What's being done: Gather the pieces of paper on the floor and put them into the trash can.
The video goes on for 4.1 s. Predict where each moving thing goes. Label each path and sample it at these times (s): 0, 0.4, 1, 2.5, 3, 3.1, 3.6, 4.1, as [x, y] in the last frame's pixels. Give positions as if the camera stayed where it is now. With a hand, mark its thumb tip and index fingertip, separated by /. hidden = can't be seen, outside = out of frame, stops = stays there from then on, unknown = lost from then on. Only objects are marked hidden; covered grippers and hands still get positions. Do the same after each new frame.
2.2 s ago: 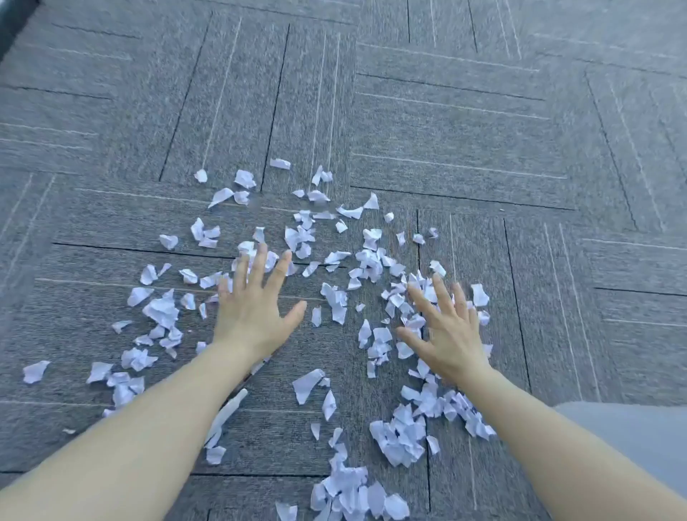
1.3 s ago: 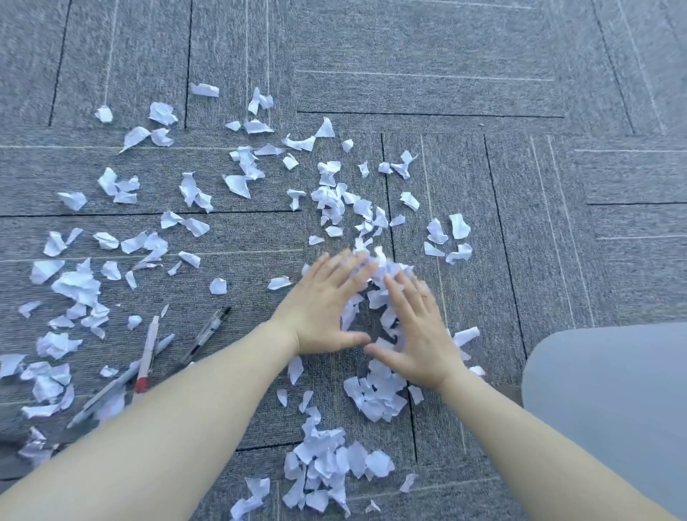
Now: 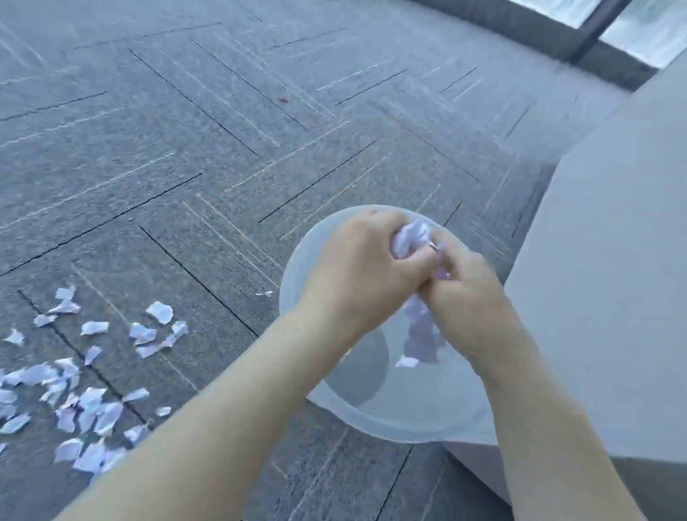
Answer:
bunch of white paper scraps: [416, 245] [344, 351] stops
bunch of white paper scraps: outside outside outside outside outside outside outside [320, 250]
left hand: [433, 241]/[416, 258] [288, 223]/[317, 230] [73, 422]/[22, 395] [105, 515]/[106, 468] outside outside [24, 504]/[8, 506] [329, 243]/[290, 259]

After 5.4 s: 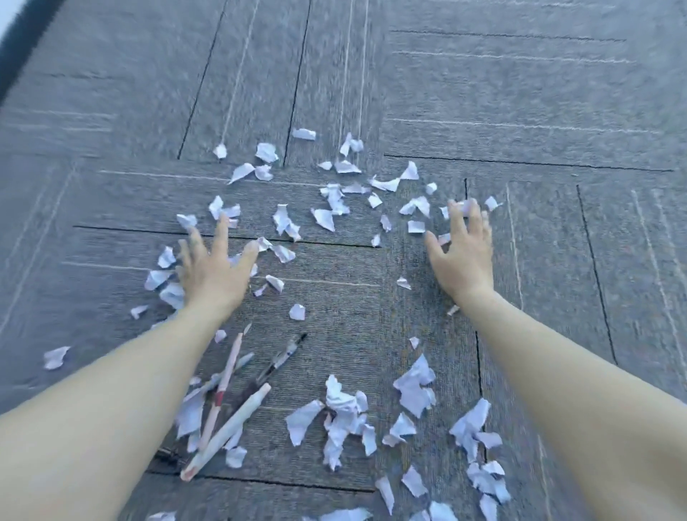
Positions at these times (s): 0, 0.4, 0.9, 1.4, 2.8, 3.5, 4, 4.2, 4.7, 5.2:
pink pen with red band: [222, 389] [222, 389] [222, 389] [222, 389] [222, 389] [222, 389] [222, 389] [222, 389] [222, 389] [238, 383]
light blue pen: [215, 380] [215, 380] [215, 380] [215, 380] [215, 380] [215, 380] [215, 380] [215, 380] [215, 380] [232, 378]
clear gel pen with black tip: [279, 360] [279, 360] [279, 360] [279, 360] [279, 360] [279, 360] hidden hidden hidden [257, 373]
bunch of white paper scraps: [327, 209] [327, 209] [295, 235] [296, 255] [372, 439] [494, 325] hidden outside hidden hidden
left hand: [254, 243]/[222, 216] [220, 243]/[195, 219] [259, 245]/[271, 229] [280, 260]/[300, 240] [374, 497]/[361, 406] [528, 338]/[494, 346] unknown
right hand: [427, 232]/[452, 203] [418, 203]/[434, 179] [321, 232]/[315, 208] [304, 261]/[295, 234] [373, 493]/[376, 411] [512, 344]/[524, 372] unknown

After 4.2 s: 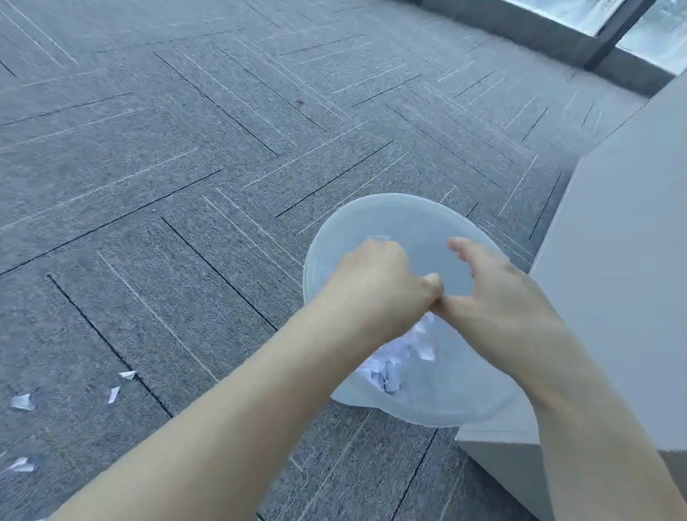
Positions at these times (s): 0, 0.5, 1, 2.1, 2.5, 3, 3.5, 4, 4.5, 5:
left hand: [431, 275]/[404, 271] [37, 415]/[51, 400] outside outside outside outside outside unknown
right hand: [421, 285]/[442, 237] [59, 449]/[32, 447] outside outside outside outside outside outside outside outside

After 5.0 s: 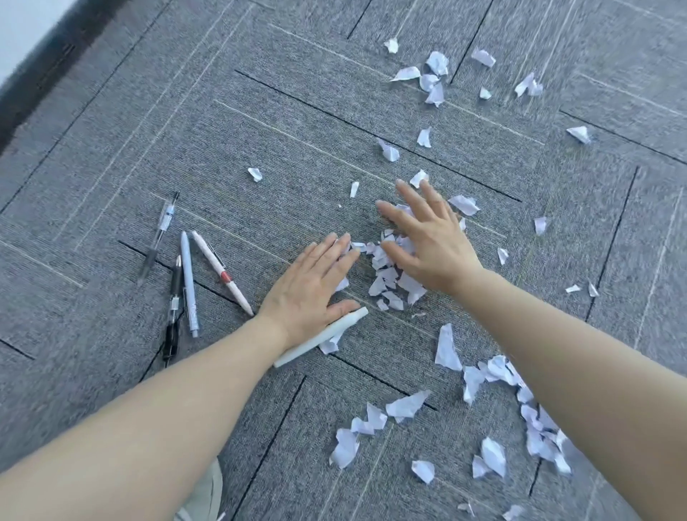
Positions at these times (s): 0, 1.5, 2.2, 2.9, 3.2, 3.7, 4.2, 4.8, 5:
thick white pen: [321, 336] [258, 370] stops
bunch of white paper scraps: [392, 271] [397, 294] [392, 312] [406, 360] [395, 349] [407, 330] [590, 310] hidden outside
left hand: [357, 298]/[352, 245] [273, 314]/[270, 316] [330, 259]/[326, 226] [370, 459]/[365, 364] [400, 387]/[382, 306] [411, 343]/[406, 314] [554, 312]/[584, 296] unknown
right hand: [380, 239]/[376, 201] [338, 312]/[324, 282] [356, 281]/[347, 255] [422, 407]/[422, 335] [397, 410]/[406, 329] [421, 325]/[414, 308] [616, 317]/[624, 332] unknown

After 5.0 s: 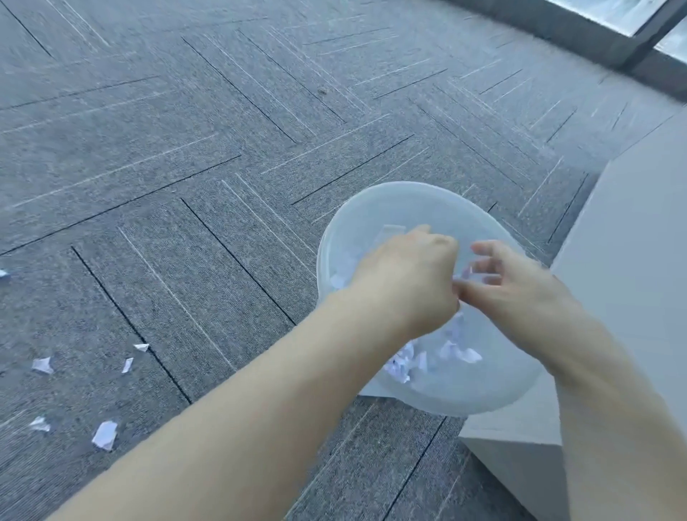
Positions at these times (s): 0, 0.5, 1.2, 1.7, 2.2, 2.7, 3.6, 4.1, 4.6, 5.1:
bunch of white paper scraps: [195, 462] [195, 462] [195, 462] [195, 462] [195, 462] [151, 473] [120, 516] [154, 496] [141, 497] [138, 493]
left hand: [453, 282]/[450, 252] [148, 333]/[158, 307] outside outside outside outside/[3, 499] outside outside outside outside/[38, 510]
right hand: [442, 283]/[454, 249] [111, 336]/[80, 341] outside outside outside [103, 422]/[90, 391] outside/[96, 492] outside/[190, 519] outside/[142, 487] outside/[113, 494]

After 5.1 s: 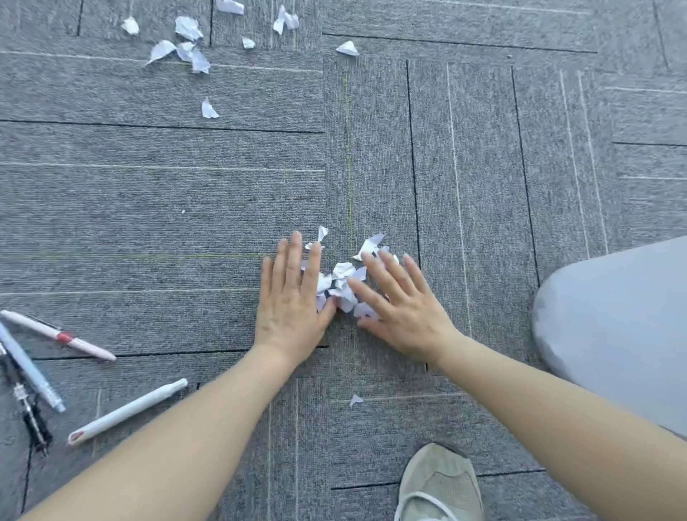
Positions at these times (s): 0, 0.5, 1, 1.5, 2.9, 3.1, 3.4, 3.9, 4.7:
bunch of white paper scraps: [343, 285] [355, 297] [358, 270] outside hidden hidden hidden hidden hidden
small bunch of white paper scraps: [186, 47] [186, 47] [186, 47] [186, 47] [186, 47] [186, 47] [186, 47] [205, 59] [178, 83]
left hand: [335, 296]/[312, 243] [358, 319]/[344, 265] [347, 266]/[336, 263] outside [169, 123]/[128, 103] [174, 120]/[131, 104] [178, 126]/[141, 113] [183, 128]/[145, 115] [177, 128]/[142, 113]
right hand: [357, 320]/[351, 272] [349, 308]/[350, 269] [363, 279]/[368, 264] outside [309, 50]/[327, 10] [275, 50]/[291, 14] [253, 23]/outside [176, 12]/outside [173, 71]/[172, 75]

